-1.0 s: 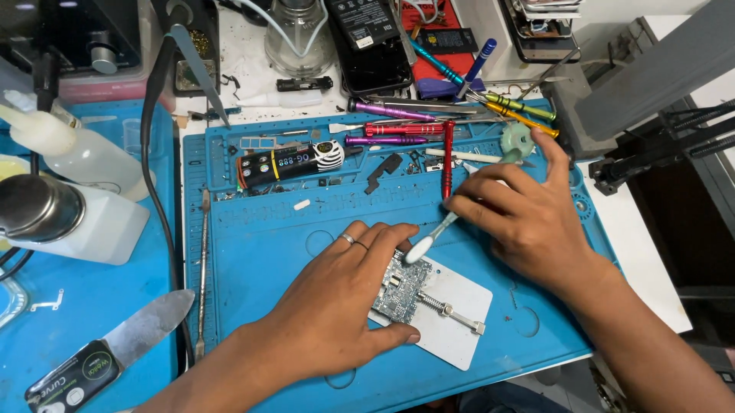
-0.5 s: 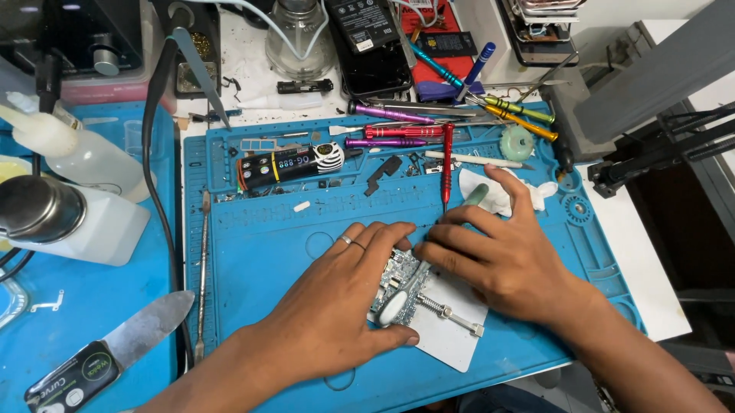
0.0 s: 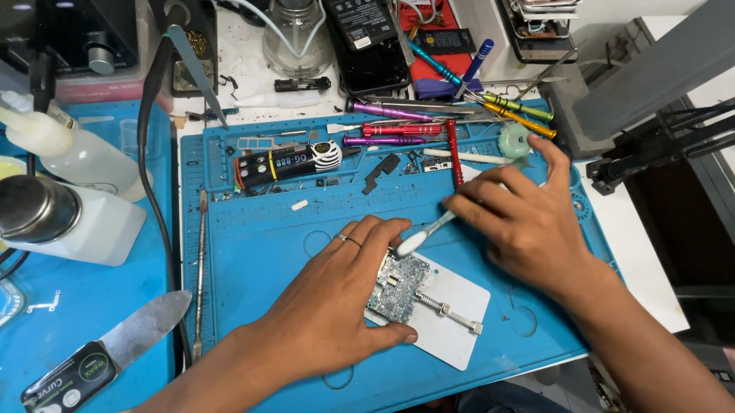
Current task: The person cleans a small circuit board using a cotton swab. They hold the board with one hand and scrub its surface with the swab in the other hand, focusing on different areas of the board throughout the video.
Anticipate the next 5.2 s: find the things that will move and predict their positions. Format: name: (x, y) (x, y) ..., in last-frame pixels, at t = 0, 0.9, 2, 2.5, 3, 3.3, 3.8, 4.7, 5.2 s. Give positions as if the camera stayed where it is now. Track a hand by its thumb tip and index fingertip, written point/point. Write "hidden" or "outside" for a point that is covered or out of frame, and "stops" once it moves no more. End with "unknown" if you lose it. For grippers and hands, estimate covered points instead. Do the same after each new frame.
white and green toothbrush: (455, 213) (452, 215) (440, 241) (446, 229) (440, 245) (454, 227) (441, 238) (437, 254) (464, 211)
right hand: (477, 198)/(449, 195) (474, 207)/(446, 201) (443, 234)/(431, 229) (447, 223)/(435, 221) (437, 237)/(431, 233) (457, 218)/(443, 217) (444, 233)/(435, 229) (435, 250)/(429, 249) (487, 199)/(455, 197)

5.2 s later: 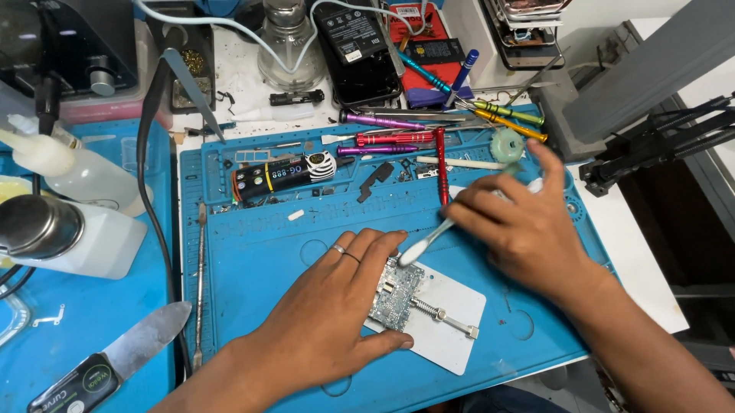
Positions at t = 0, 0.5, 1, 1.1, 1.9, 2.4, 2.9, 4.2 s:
white and green toothbrush: (456, 217) (427, 263) (451, 217) (447, 232) (435, 257) (464, 221) (446, 245) (442, 246)
right hand: (478, 205)/(446, 204) (426, 258)/(416, 254) (469, 206)/(442, 204) (447, 223)/(432, 221) (435, 258)/(423, 252) (473, 208)/(451, 212) (432, 248)/(430, 244) (434, 244)/(429, 240)

